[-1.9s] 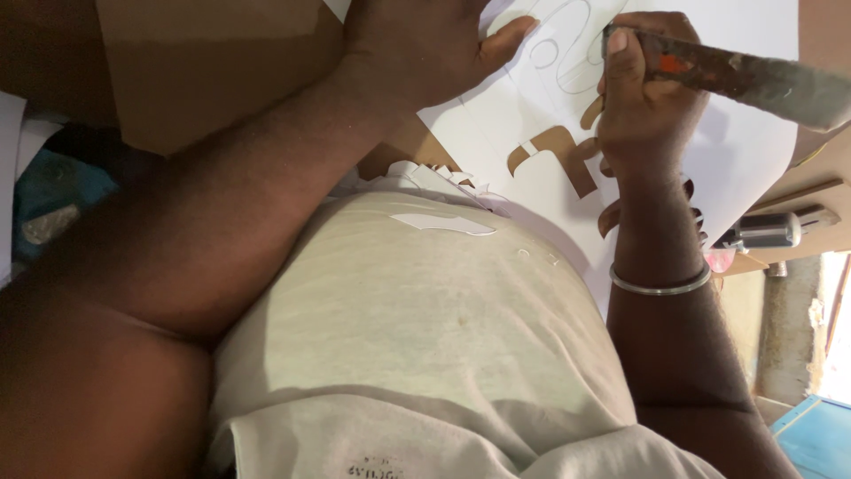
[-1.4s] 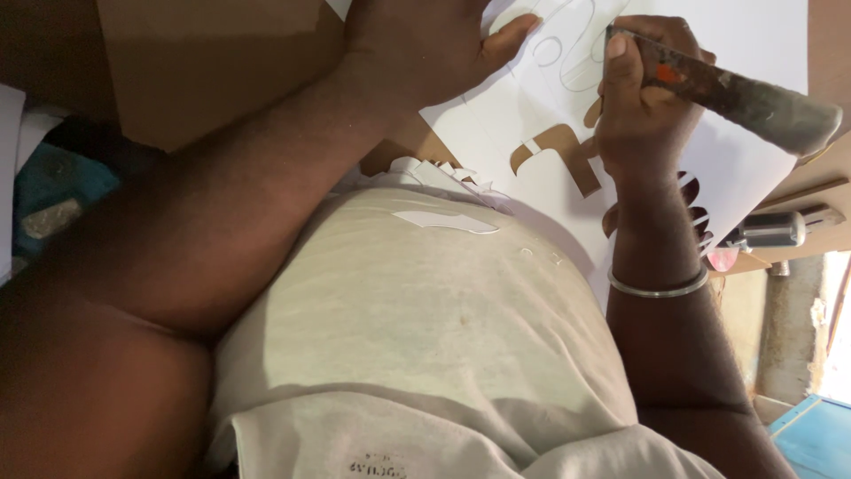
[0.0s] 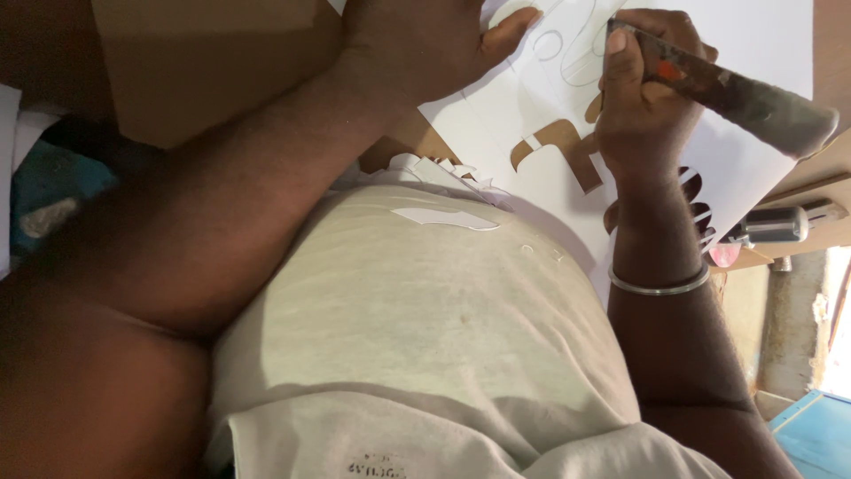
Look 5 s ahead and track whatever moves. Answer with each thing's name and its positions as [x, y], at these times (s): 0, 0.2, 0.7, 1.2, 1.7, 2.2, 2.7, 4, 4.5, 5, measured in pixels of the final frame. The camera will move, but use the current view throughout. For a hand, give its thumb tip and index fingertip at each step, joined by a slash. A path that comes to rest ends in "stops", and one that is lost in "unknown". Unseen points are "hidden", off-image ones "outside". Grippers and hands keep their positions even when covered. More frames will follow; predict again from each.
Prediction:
flat metal cutting blade with orange mark: [723, 89] [722, 91] [720, 93] [718, 95] [721, 92] [746, 100] [746, 77] [705, 86] [716, 128] [721, 129]
right hand: [617, 34]/[615, 37] [616, 36]/[616, 36] [612, 36]/[613, 37] [612, 41]/[610, 45] [611, 40]/[609, 43] [653, 41]/[647, 30] [663, 23]/[631, 41] [602, 30]/[596, 10] [648, 59]/[635, 26] [658, 65]/[638, 27]

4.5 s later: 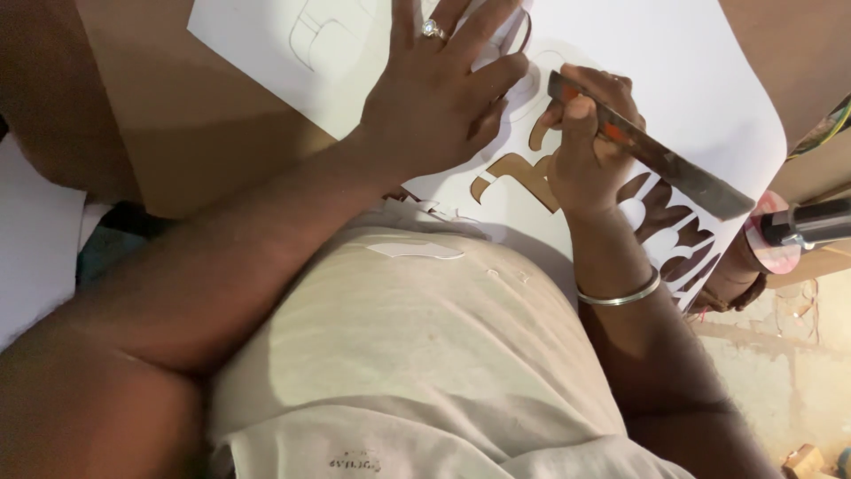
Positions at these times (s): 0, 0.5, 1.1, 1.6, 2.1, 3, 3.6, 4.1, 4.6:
flat metal cutting blade with orange mark: [649, 150] [652, 151] [646, 153] [655, 156] [654, 159] [677, 99] [648, 108] [654, 33] [645, 29]
large white paper stencil sheet: [523, 136] [523, 136] [523, 136] [523, 136] [523, 136] [554, 97] [508, 111] stops
curved white paper cutout: [511, 47] hidden hidden [506, 76] [572, 30] hidden hidden hidden hidden
left hand: [485, 101]/[505, 69] [511, 91]/[554, 30] [510, 95]/[550, 54] [535, 32]/[551, 15] [539, 13]/[502, 30] [453, 122]/[476, 69] [464, 133]/[484, 79] [466, 136]/[484, 93] [465, 134]/[475, 98]
right hand: [575, 100]/[565, 74] [582, 105]/[568, 75] [574, 112]/[560, 76] [581, 114]/[564, 76] [580, 116]/[566, 77] [606, 35]/outside [542, 75]/[559, 67] [538, 47]/[536, 56] [534, 47]/[533, 64]

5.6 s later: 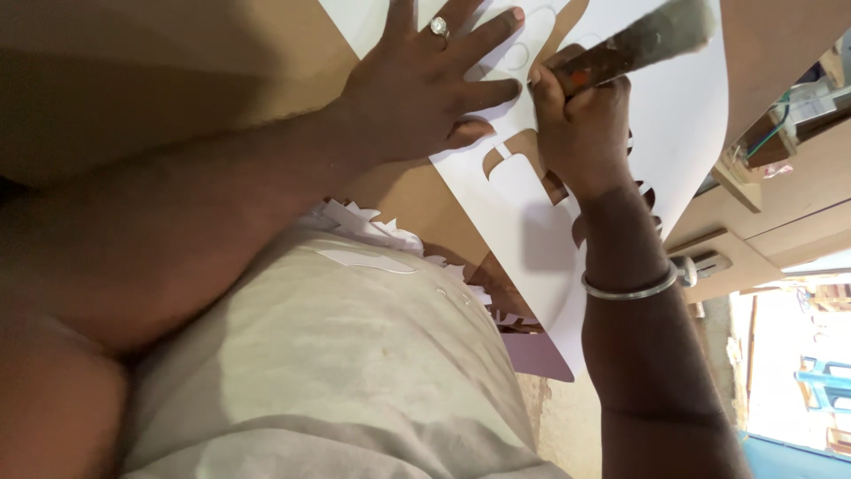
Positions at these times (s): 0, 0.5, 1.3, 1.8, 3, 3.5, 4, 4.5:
flat metal cutting blade with orange mark: [622, 53] [649, 90] [681, 56] [655, 99] [649, 102] [593, 197] [628, 266] hidden
large white paper stencil sheet: [527, 117] [527, 117] [527, 117] [527, 117] [527, 117] [523, 144] [535, 148] [536, 159]
left hand: [477, 136]/[498, 94] [477, 133]/[493, 86] [479, 136]/[499, 81] [475, 134]/[492, 82] [483, 135]/[500, 80] [481, 137]/[504, 55] [475, 142]/[504, 67] [477, 145]/[508, 76]
right hand: [537, 73]/[541, 79] [544, 73]/[546, 81] [583, 46]/[584, 54] [576, 63]/[565, 70] [570, 65]/[553, 77] [547, 140]/[541, 136] [572, 212]/[583, 195] [547, 369]/[522, 361]

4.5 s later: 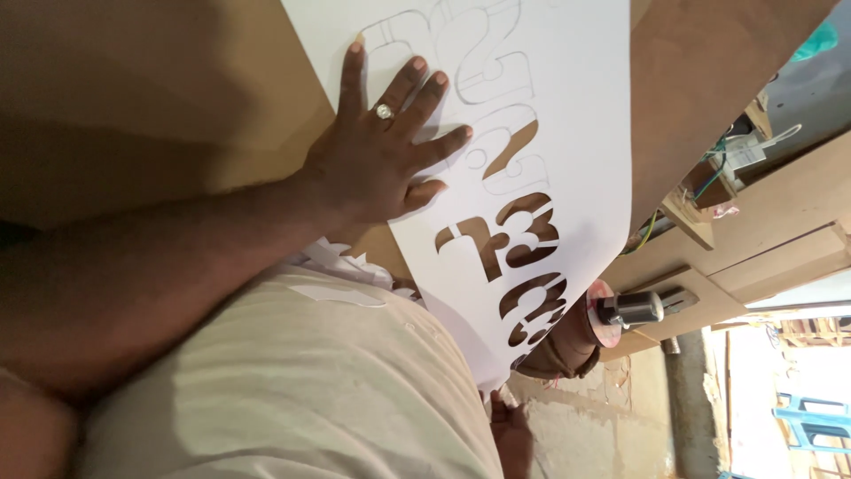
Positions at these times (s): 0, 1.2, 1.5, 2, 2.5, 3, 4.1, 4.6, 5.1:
flat metal cutting blade with orange mark: hidden hidden [633, 226] [592, 170] [595, 165] [596, 151] [579, 159] [573, 164] [594, 159]
large white paper stencil sheet: [500, 200] [576, 182] [570, 160] [513, 122] stops
left hand: [438, 191]/[462, 132] [484, 179]/[519, 120] [480, 180]/[506, 116] [473, 171]/[494, 109] [475, 167]/[491, 106] [472, 162]/[491, 108] [471, 161]/[492, 103] [470, 160]/[490, 104] [465, 132]/[479, 88]
right hand: [524, 400]/[500, 393] [829, 372]/[782, 377] [565, 189]/[571, 186] [531, 141]/[526, 144] [533, 140]/[521, 141] [531, 130]/[516, 138] [510, 150]/[508, 153] [504, 161]/[502, 168] [527, 126]/[525, 127]

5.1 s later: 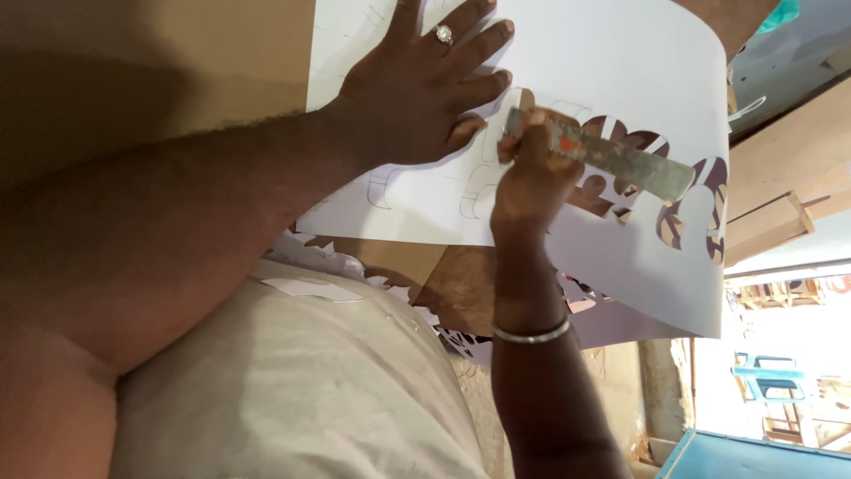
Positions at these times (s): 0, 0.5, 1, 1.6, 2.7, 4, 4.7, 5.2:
flat metal cutting blade with orange mark: [600, 153] [595, 138] [601, 128] [597, 119] [584, 120] [564, 131] [559, 130] [578, 190]
large white paper stencil sheet: [558, 106] [558, 106] [558, 106] [558, 106] [558, 106] [558, 106] [558, 106] [522, 142]
left hand: [473, 123]/[490, 77] [468, 113]/[481, 71] [467, 114]/[471, 77] [466, 114]/[474, 75] [471, 111]/[473, 64] [470, 114]/[479, 61] [471, 113]/[480, 59] [472, 127]/[486, 71]
right hand: [533, 118]/[531, 119] [539, 105]/[532, 105] [542, 103]/[518, 107] [531, 101]/[540, 107] [510, 115]/[507, 117] [488, 143]/[489, 146] [486, 150]/[488, 155] [508, 168]/[507, 158]

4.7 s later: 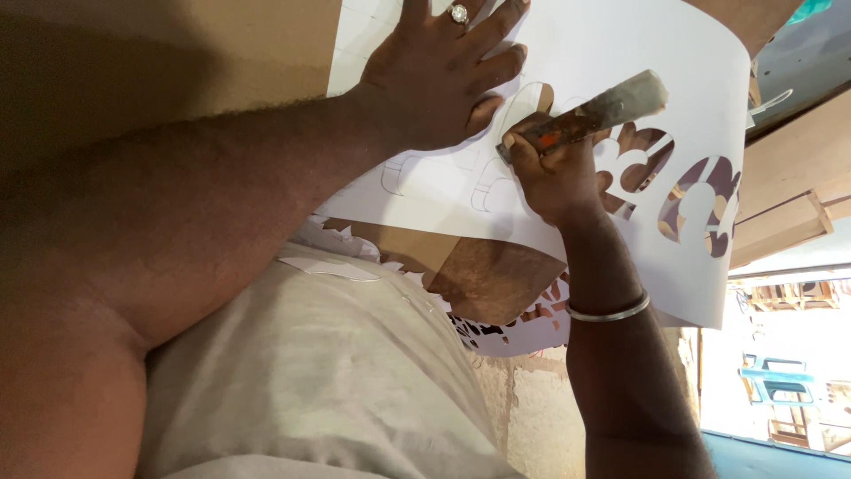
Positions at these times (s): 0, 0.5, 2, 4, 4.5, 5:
flat metal cutting blade with orange mark: [584, 120] [601, 181] [576, 266] [581, 220] [572, 180] [489, 165]
large white paper stencil sheet: [568, 101] [564, 129] [616, 178] [533, 127] stops
left hand: [496, 103]/[507, 48] [497, 117]/[513, 59] [435, 133]/[445, 43] unknown
right hand: [509, 140]/[510, 145] [530, 158]/[529, 149] [553, 217]/[560, 187] [543, 173]/[537, 140] [528, 141]/[521, 107] [504, 189]/[494, 162]

